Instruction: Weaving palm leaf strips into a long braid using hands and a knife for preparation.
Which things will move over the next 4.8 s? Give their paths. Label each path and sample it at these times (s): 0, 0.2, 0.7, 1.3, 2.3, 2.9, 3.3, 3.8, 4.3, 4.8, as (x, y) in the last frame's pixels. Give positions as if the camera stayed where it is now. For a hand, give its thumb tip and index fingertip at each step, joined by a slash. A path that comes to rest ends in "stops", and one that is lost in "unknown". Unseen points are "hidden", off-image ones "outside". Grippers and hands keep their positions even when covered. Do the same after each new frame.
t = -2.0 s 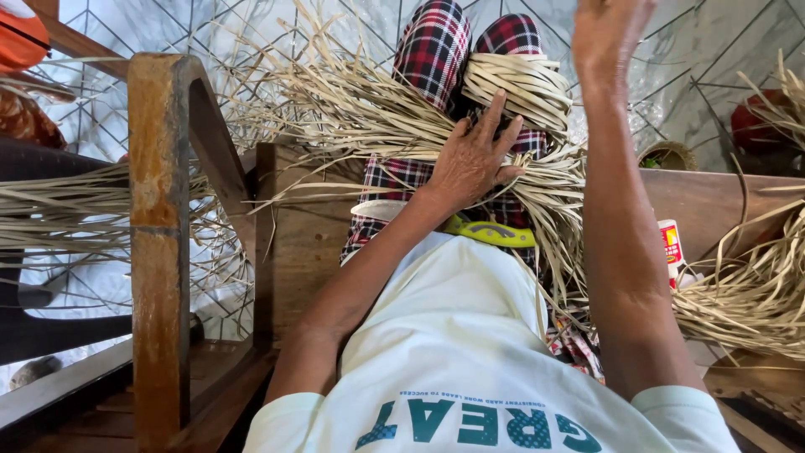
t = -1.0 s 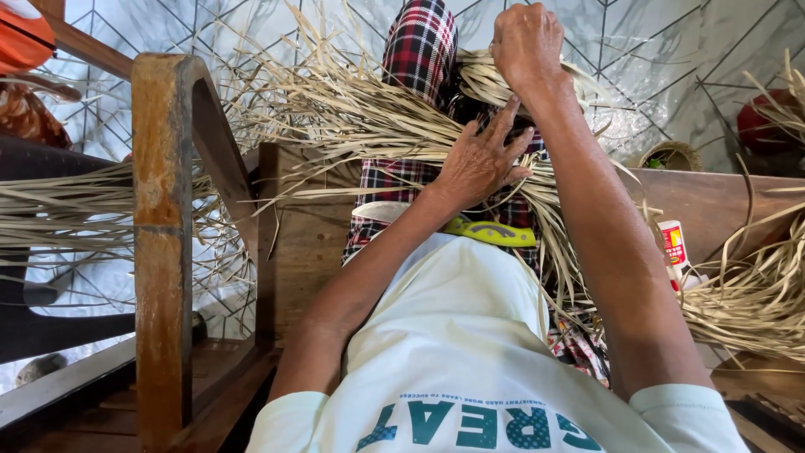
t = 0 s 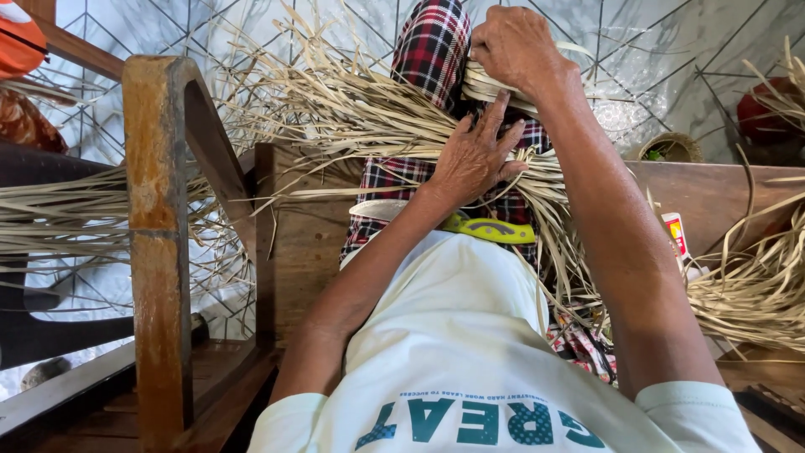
loose bundle of dried palm strips: (418, 130) (418, 130) (418, 130) (418, 130) (419, 131) (448, 101) (469, 94) (458, 111) stops
folded bundle of dried palm strips: (503, 83) (509, 88) (520, 82) (556, 59) (518, 72) stops
left hand: (527, 161)/(518, 122) (526, 162)/(521, 119) (527, 164)/(518, 119) (524, 164)/(514, 123) (423, 181)/(431, 193) (454, 210)/(457, 188) (450, 196)/(452, 189) (420, 160)/(424, 152) (394, 163)/(389, 144) (338, 131)/(346, 121)
right hand: (475, 46)/(481, 54) (475, 57)/(486, 54) (537, 134)/(542, 45) (649, 40)/(662, 12) (429, 165)/(435, 106) (447, 134)/(473, 79) (455, 136)/(467, 87) (446, 150)/(438, 107) (461, 146)/(461, 105) (445, 151)/(476, 98)

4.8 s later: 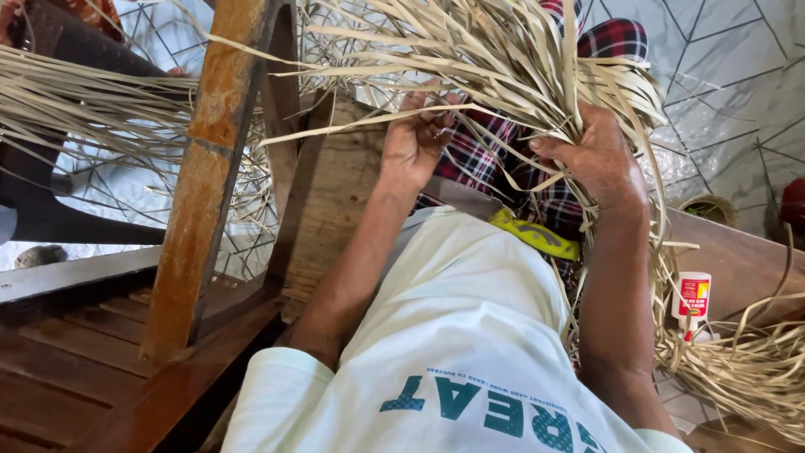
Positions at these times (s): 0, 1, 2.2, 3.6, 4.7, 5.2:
loose bundle of dried palm strips: (553, 111) (532, 91) (532, 95) (528, 106) (520, 114) (509, 113)
left hand: (422, 99)/(432, 91) (348, 86)/(351, 76) (384, 64)/(387, 73) (311, 87)/(245, 53) (314, 40)/(318, 19) (280, 40)/(245, 5)
right hand: (535, 146)/(577, 103) (529, 127)/(544, 91) (525, 132)/(554, 95) (521, 140)/(549, 102) (520, 145)/(537, 109) (514, 142)/(541, 108)

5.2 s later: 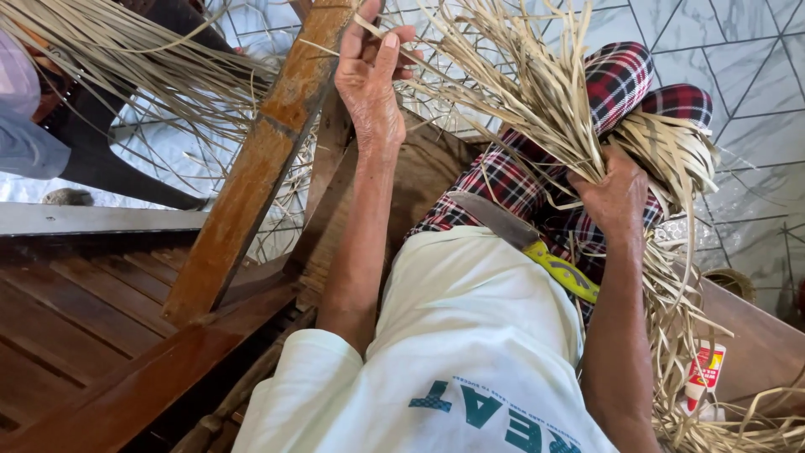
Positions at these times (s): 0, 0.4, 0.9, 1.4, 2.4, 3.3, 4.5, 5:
loose bundle of dried palm strips: (576, 148) (576, 150) (577, 152) (576, 153) (583, 150) (584, 164) (577, 163) (573, 163)
left hand: (390, 41)/(365, 5) (394, 43)/outside (377, 42)/(385, 20) (371, 40)/(373, 20) (332, 42)/(315, 33) (446, 34)/(456, 19) (456, 30)/(444, 24) (426, 26)/outside
right hand: (568, 176)/(600, 150) (567, 176)/(599, 152) (566, 177)/(599, 152) (567, 177)/(602, 151) (579, 179)/(614, 149) (579, 190)/(606, 160) (575, 194)/(600, 166) (581, 198)/(601, 160)

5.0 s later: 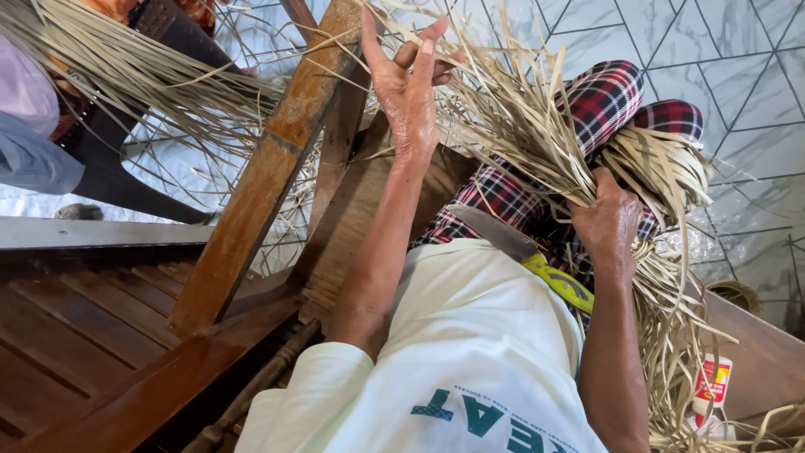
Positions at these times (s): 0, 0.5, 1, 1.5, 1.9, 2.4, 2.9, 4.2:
left hand: (423, 49)/(362, 15) (393, 44)/(386, 15) (425, 44)/(431, 41) (482, 75)/(488, 67) (502, 85)/(505, 80) (515, 87)/(515, 84) (521, 97)/(521, 100) (473, 63)/(472, 59)
right hand: (580, 210)/(598, 173) (575, 209)/(596, 174) (572, 205)/(595, 174) (571, 204)/(593, 174) (570, 204)/(592, 177) (569, 203)/(591, 179) (572, 204)/(590, 179) (571, 204)/(585, 188)

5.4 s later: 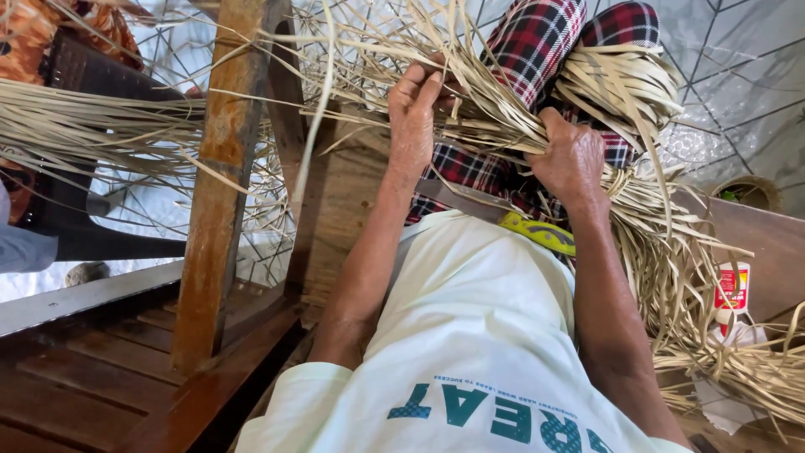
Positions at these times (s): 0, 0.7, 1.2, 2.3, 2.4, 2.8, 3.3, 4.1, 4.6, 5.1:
loose bundle of dried palm strips: (518, 130) (519, 128) (515, 129) (502, 135) (502, 135) (506, 134) stops
left hand: (442, 75)/(449, 64) (434, 73)/(437, 91) (434, 68)/(431, 79) (57, 38)/(75, 43) (76, 41)/(90, 31) (214, 33)/(240, 17) (389, 75)/(390, 76) (409, 81)/(417, 87) (328, 64)/(342, 67) (187, 60)/(206, 57)

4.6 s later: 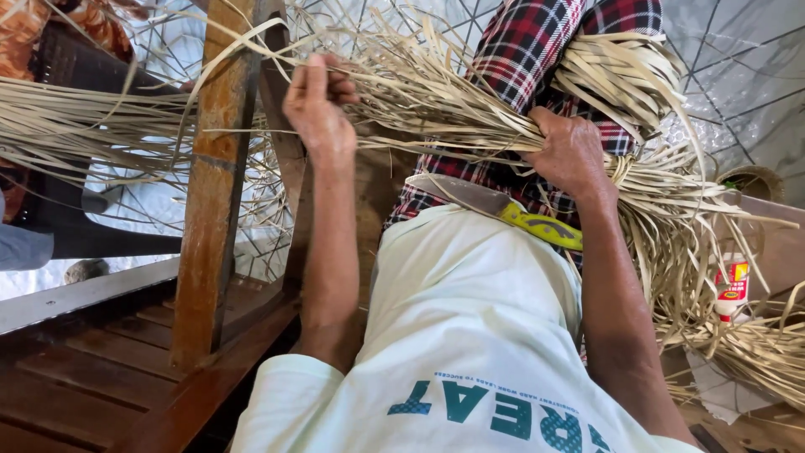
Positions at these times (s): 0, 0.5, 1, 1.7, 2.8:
left hand: (319, 58)/(333, 61) (174, 55)/(194, 51) (260, 44)/(276, 27) (352, 64)/(359, 66) (413, 75)/(399, 104)

